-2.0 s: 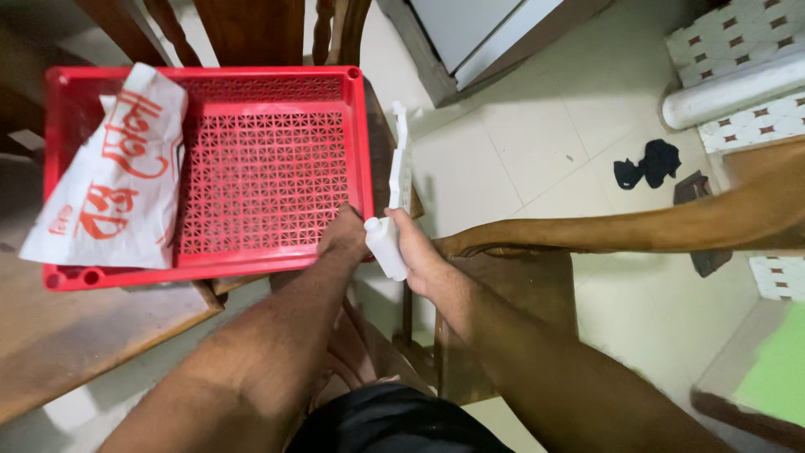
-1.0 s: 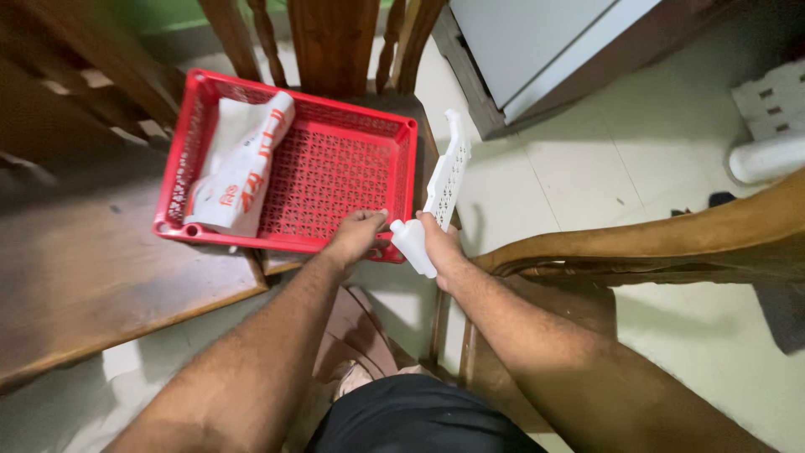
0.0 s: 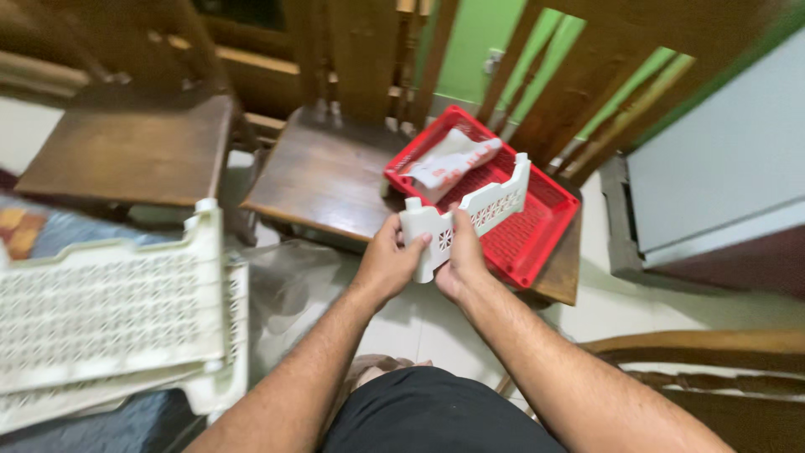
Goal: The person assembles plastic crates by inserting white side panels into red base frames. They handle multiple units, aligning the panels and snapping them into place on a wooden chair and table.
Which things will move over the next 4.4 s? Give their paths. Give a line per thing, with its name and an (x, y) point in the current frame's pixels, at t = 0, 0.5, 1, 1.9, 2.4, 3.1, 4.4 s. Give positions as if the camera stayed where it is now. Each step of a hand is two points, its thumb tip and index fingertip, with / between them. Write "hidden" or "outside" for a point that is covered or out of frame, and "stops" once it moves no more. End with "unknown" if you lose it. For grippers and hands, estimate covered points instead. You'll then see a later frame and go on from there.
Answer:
narrow white lattice panel: (472, 216) (296, 238) (191, 285) (22, 326) outside (54, 396) (83, 423)
left hand: (428, 237)/(420, 220) (171, 264)/(187, 246) (34, 301)/(69, 288) outside outside outside (289, 193)/(287, 195)
right hand: (457, 209)/(431, 212) (403, 189)/(374, 212) (306, 215)/(302, 215) (162, 258)/(187, 245) (120, 350)/(149, 324) (135, 377)/(168, 335) (406, 192)/(405, 205)

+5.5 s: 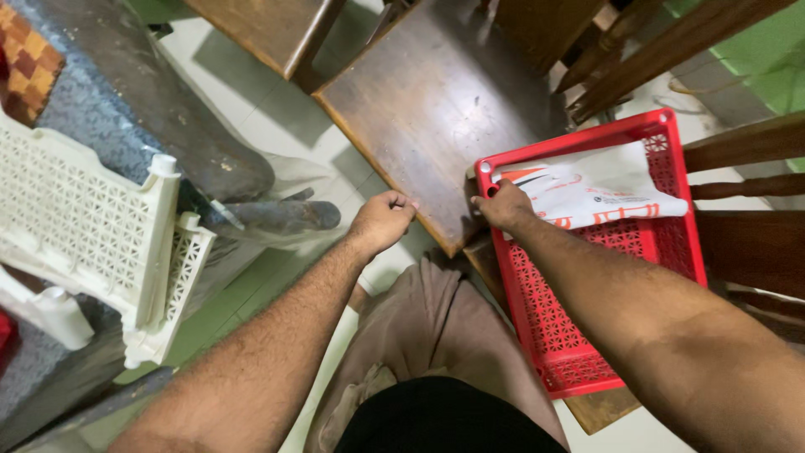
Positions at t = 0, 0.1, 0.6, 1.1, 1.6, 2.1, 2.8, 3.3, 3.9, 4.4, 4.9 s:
red plastic basket tray: (591, 252) (593, 249) (562, 254) (482, 269) (434, 277) (456, 288) (448, 279) (473, 289) (518, 355) (541, 357) (644, 382)
white bag with red lettering: (594, 189) (593, 187) (561, 186) (459, 259) (413, 283) (439, 250) (460, 319) (491, 342) (532, 371) (569, 398) (653, 394)
narrow cream lattice panel: hidden hidden (504, 143) (342, 241) (284, 307) (289, 330) (294, 340) (336, 364) outside outside outside
left hand: (417, 206)/(411, 213) (416, 210)/(410, 215) (409, 195)/(410, 204) (410, 272)/(373, 220) (383, 304)/(372, 286) (377, 315)/(365, 296) (413, 323)/(391, 308) (454, 357)/(440, 306) (448, 279)/(424, 236) (456, 298)/(450, 274) (520, 291)/(518, 265)
right hand: (473, 200)/(498, 188) (472, 196)/(497, 181) (444, 215)/(457, 205) (382, 356)/(386, 332) (432, 357)/(415, 315) (407, 309)/(445, 276) (554, 257)/(576, 244) (406, 219)/(426, 200) (477, 314)/(476, 298) (454, 285)/(488, 288) (520, 287)/(549, 289)

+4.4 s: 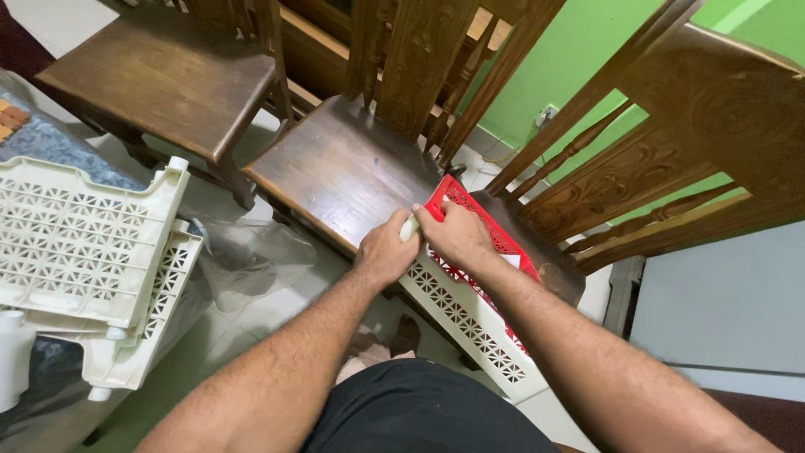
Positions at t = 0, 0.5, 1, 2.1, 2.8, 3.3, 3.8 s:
red plastic basket tray: (484, 252) (544, 238) (533, 239) (527, 221) (520, 211) (605, 202) (604, 209)
white bag with red lettering: (509, 262) (548, 235) hidden hidden hidden hidden hidden
narrow cream lattice panel: (468, 321) (500, 281) (517, 287) (541, 267) (529, 261) (552, 224) (567, 235)
left hand: (418, 229)/(407, 223) (457, 214)/(449, 204) (483, 198)/(467, 192) (502, 186)/(481, 188) (501, 176)/(478, 181) (524, 148)/(494, 165) (524, 149)/(493, 162)
right hand: (417, 208)/(436, 221) (458, 189)/(474, 200) (484, 183)/(485, 195) (507, 176)/(506, 183) (507, 158)/(506, 176) (535, 133)/(531, 146) (544, 135)/(542, 158)

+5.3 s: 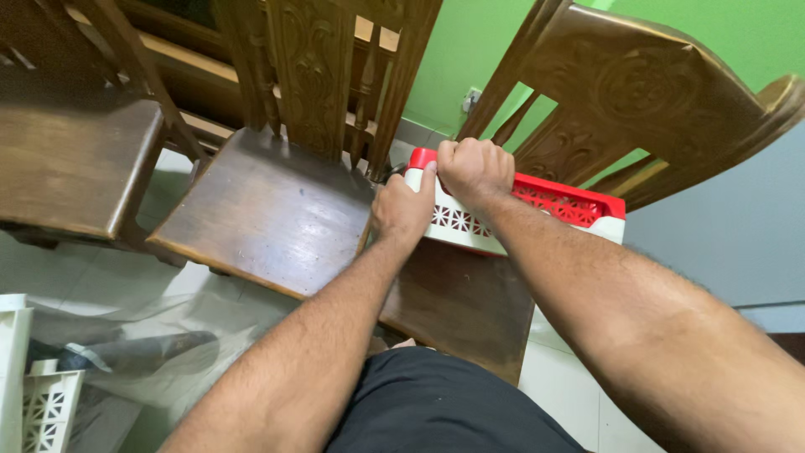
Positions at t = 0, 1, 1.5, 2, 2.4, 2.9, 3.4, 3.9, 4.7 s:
red plastic basket tray: (518, 201) (510, 199) (510, 197) (513, 196) (517, 195) (504, 208) (516, 212) (504, 194) (500, 202)
narrow cream lattice panel: (497, 226) (492, 221) (492, 220) (490, 233) (500, 231) (494, 248) (472, 246) (480, 234) (483, 242)
left hand: (434, 168)/(406, 189) (434, 164)/(408, 181) (434, 165)/(410, 181) (439, 176)/(414, 195) (429, 175)/(408, 191) (427, 177)/(403, 193) (526, 215)/(529, 177) (602, 238)/(548, 217) (605, 242)/(549, 224)
right hand: (451, 143)/(461, 164) (450, 135)/(460, 157) (448, 137)/(458, 161) (459, 126)/(467, 148) (451, 130)/(457, 151) (604, 258)/(634, 267) (570, 267)/(559, 269) (592, 250)/(573, 250) (587, 254)/(577, 247)

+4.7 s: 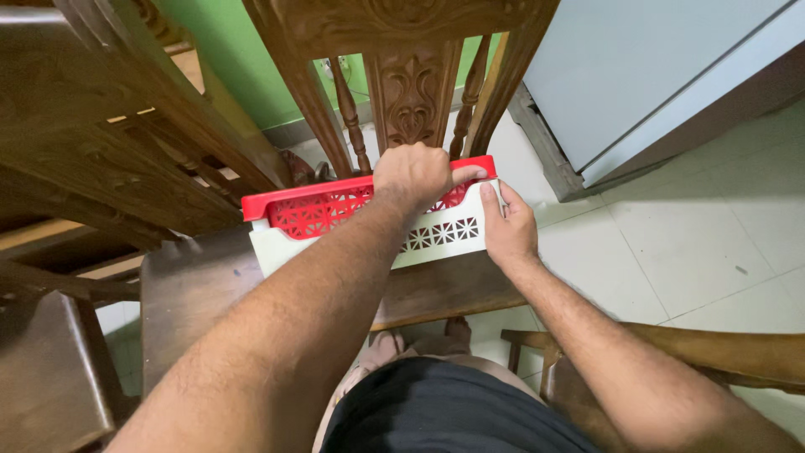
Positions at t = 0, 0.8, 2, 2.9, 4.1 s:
red plastic basket tray: (365, 201) (362, 209) (304, 277) (266, 298) (258, 290)
white bag with red lettering: hidden hidden (333, 264) (279, 277) (279, 277)
narrow cream lattice panel: (384, 242) (383, 262) (465, 312) (303, 275) (258, 329)
left hand: (486, 173)/(432, 183) (479, 161)/(427, 175) (330, 349)/(350, 331) (224, 386)/(228, 358) (275, 344)/(273, 339)
right hand: (485, 188)/(479, 180) (481, 207)/(483, 194) (510, 239)/(510, 229) (365, 219)/(369, 235) (304, 337)/(309, 344)

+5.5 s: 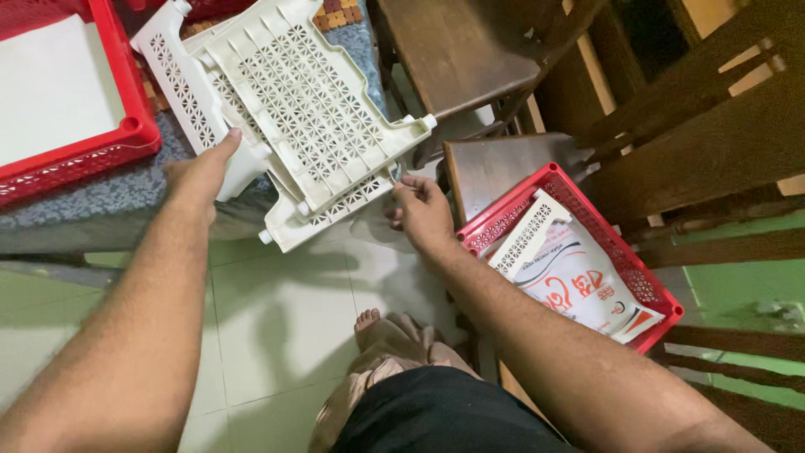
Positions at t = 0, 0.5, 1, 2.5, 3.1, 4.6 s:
narrow white lattice panel: (195, 101) (194, 88) (278, 73) (592, 333) (582, 287) (582, 287)
stack of large cream lattice panels: (308, 113) (308, 113) (308, 113) (308, 113) (308, 113) (225, 32)
left hand: (233, 135)/(201, 154) (225, 140)/(225, 144) (294, 152)/(307, 135) (500, 323)/(491, 330) (350, 199)/(350, 210) (285, 122)/(275, 121)
right hand: (397, 187)/(401, 182) (398, 197)/(397, 198) (444, 187)/(427, 196) (581, 336)/(601, 341) (446, 185)/(461, 174) (362, 99)/(371, 105)

